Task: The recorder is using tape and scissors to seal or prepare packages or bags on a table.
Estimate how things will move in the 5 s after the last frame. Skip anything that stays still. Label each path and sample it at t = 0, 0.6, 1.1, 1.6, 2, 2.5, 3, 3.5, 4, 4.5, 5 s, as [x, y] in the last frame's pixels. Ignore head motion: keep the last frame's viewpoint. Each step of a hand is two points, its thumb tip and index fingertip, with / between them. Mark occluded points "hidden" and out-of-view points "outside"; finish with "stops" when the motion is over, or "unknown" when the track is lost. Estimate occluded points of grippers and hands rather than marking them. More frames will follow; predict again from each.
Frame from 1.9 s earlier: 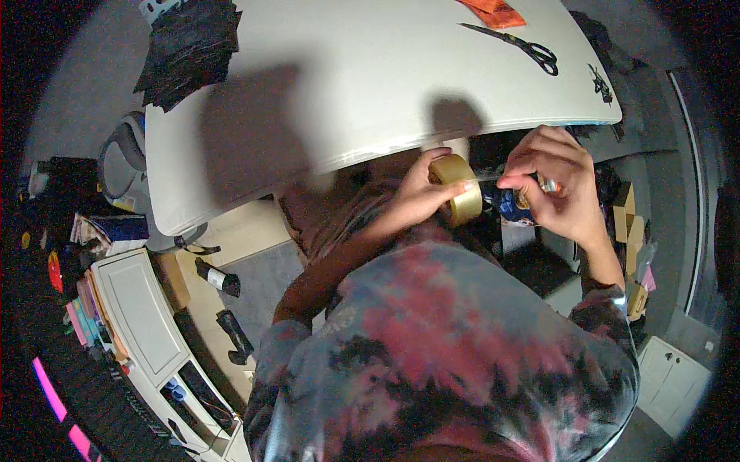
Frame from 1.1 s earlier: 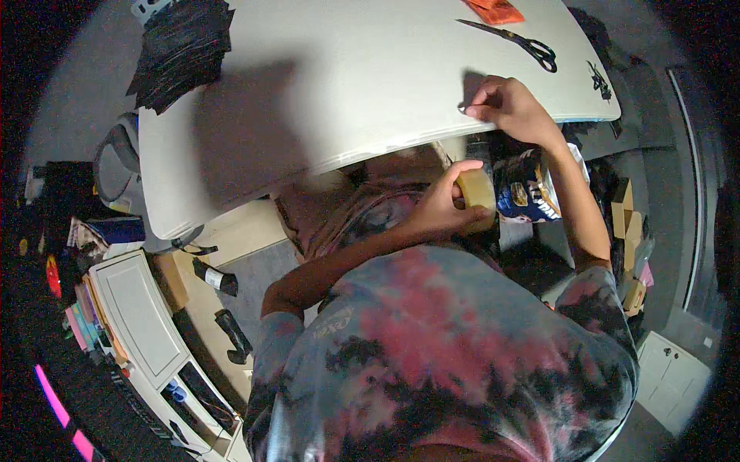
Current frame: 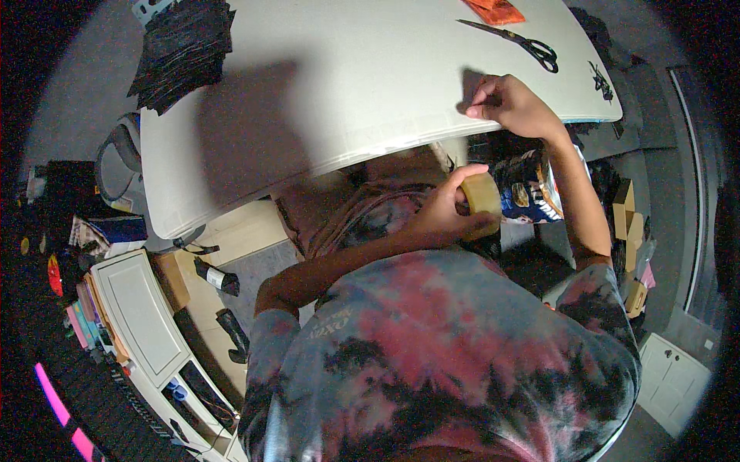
roll of clear packing tape: [480, 203] [480, 204] [480, 202] [482, 201] [482, 200] [481, 204] [477, 203] [471, 185] stops
black scissors: [519, 42] [519, 42] [519, 42] [519, 42] [519, 42] [519, 42] [520, 42] [520, 41] [559, 104] [545, 137] [526, 129]
left hand: [492, 219]/[484, 172] [493, 217]/[484, 172] [493, 215]/[484, 170] [494, 215]/[485, 168] [494, 215]/[486, 173] [497, 215]/[488, 174] [486, 201]/[485, 173] [485, 199]/[480, 162] [480, 197]/[475, 153] stops
right hand: [467, 114]/[475, 110] [466, 113]/[477, 110] [465, 113]/[477, 109] [465, 113]/[480, 103] [464, 148]/[468, 84] [461, 168]/[459, 105] [547, 65]/[537, 46] [551, 66]/[537, 49] [593, 148]/[572, 113] [594, 168]/[570, 149] [578, 153]/[551, 141]

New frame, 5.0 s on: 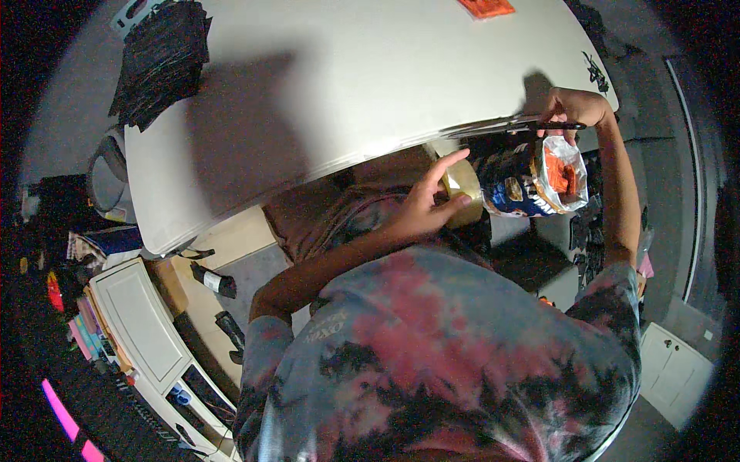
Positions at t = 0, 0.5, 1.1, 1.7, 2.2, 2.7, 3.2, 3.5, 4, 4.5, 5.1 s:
roll of clear packing tape: [460, 191] [462, 192] [465, 195] [500, 181] [502, 183] [497, 186] [493, 189] stops
black scissors: [517, 126] [512, 127] [532, 73] [509, 33] stops
left hand: [470, 200]/[466, 153] [472, 201]/[467, 154] [481, 216]/[482, 165] [510, 203]/[513, 147] [513, 210]/[509, 153] [513, 200]/[503, 153] [507, 200]/[496, 153] [507, 200]/[496, 153] [505, 199]/[495, 154] stops
right hand: [573, 150]/[544, 137] [565, 148]/[538, 134] [571, 110]/[555, 96] [527, 88]/[522, 83] [513, 140]/[517, 141] [498, 107]/[498, 102] [479, 112]/[482, 108] [477, 111]/[482, 108] [476, 111]/[483, 107] [477, 111]/[485, 105] [475, 164]/[475, 99]

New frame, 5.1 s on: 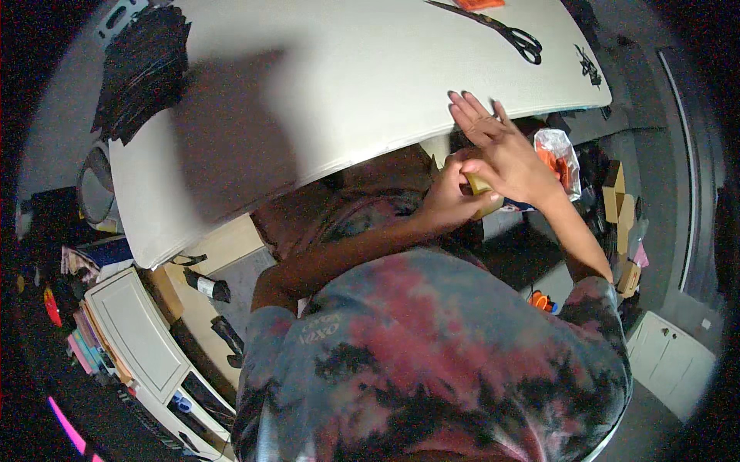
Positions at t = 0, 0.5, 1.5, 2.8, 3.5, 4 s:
roll of clear packing tape: [481, 192] [478, 193] [473, 170] [475, 176] stops
black scissors: [497, 27] [497, 27] [534, 53] [528, 121] [526, 130] [539, 44]
right hand: [465, 165]/[464, 97] [453, 177]/[456, 102] [556, 96]/[542, 81] [577, 145]/[554, 126] [575, 146]/[561, 127] [560, 76]/[558, 67]

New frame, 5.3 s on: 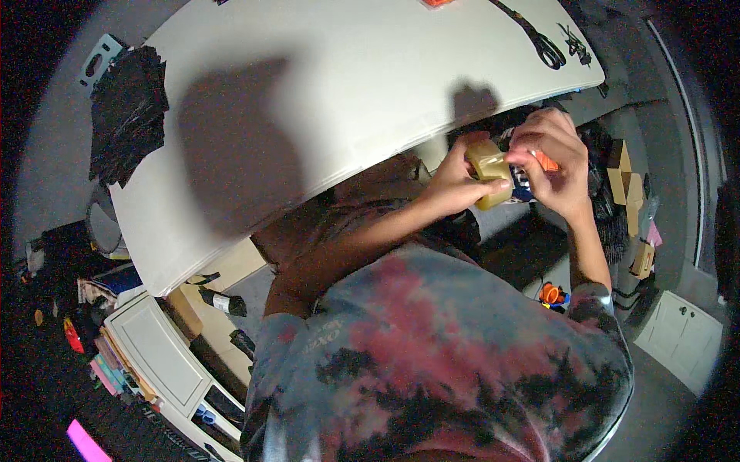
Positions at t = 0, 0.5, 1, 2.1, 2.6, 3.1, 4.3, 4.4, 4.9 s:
roll of clear packing tape: [488, 172] [489, 186] [490, 189] [488, 187] [482, 180] [478, 169] [484, 179] stops
black scissors: [531, 32] [531, 32] [531, 32] [531, 32] [531, 32] [531, 32] [561, 119] [551, 119] [537, 117]
left hand: [503, 186]/[484, 140] [502, 204]/[488, 149] [500, 201]/[489, 155] [498, 198]/[488, 158] [495, 200]/[483, 164] [495, 197]/[485, 145] [495, 202]/[484, 152] [497, 203]/[483, 155] [501, 204]/[489, 159]
right hand: [512, 160]/[521, 154] [491, 106]/[496, 101] [479, 101]/[491, 100] [485, 100]/[488, 68] [468, 151]/[478, 81] [549, 51]/[545, 38] [596, 127]/[589, 131] [591, 131]/[583, 128] [580, 132]/[564, 124]

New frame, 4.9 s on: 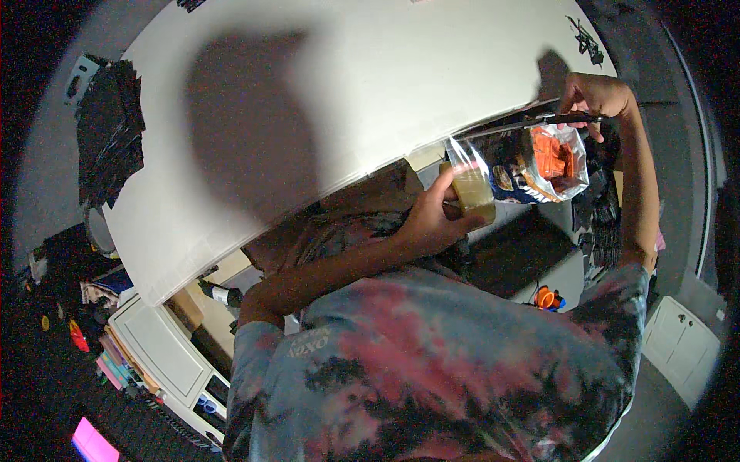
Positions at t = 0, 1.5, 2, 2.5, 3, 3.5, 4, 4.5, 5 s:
roll of clear packing tape: [471, 193] [476, 183] [468, 176] [471, 183] [471, 185] [484, 192] [496, 179] stops
black scissors: [532, 122] [527, 21] [538, 25] stops
left hand: [486, 220]/[475, 167] [491, 219]/[491, 169] [480, 214]/[488, 165] [477, 218]/[489, 170] [478, 219]/[489, 170] [493, 227]/[489, 169] [514, 204]/[502, 150] stops
right hand: [583, 139]/[565, 128] [554, 51]/[545, 33] [505, 129]/[500, 130] [501, 143]/[491, 158] [497, 149]/[493, 155] [503, 156]/[508, 157] [515, 96]/[514, 96] [487, 91]/[490, 87] [485, 91]/[489, 90]

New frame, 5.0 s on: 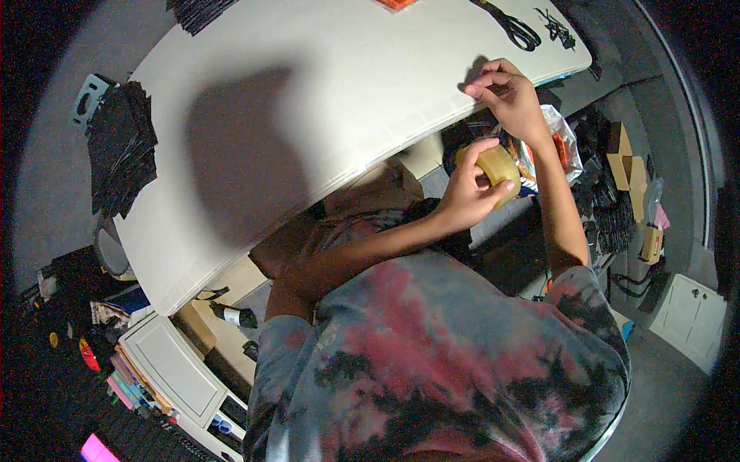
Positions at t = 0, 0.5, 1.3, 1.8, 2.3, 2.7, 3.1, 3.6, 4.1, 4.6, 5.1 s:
black scissors: [505, 21] [505, 21] [505, 21] [505, 21] [513, 24] [562, 76] [563, 109] [542, 101] [527, 105] [530, 107] [524, 31]
left hand: [510, 187]/[496, 141] [509, 186]/[494, 140] [507, 187]/[498, 164] [495, 167]/[488, 145] [491, 166]/[484, 144] [495, 171]/[487, 139] [492, 170]/[479, 133] [491, 170]/[475, 134] [494, 171]/[480, 133] [494, 182]/[485, 147] [498, 188]/[488, 146]
right hand: [471, 88]/[474, 87] [469, 88]/[476, 74] [462, 161]/[470, 81] [523, 43]/[519, 29] [524, 39]/[523, 32] [595, 126]/[567, 90] [596, 123]/[584, 115] [587, 121]/[560, 110] [577, 123]/[549, 108] [579, 120]/[560, 105] [543, 49]/[534, 32]

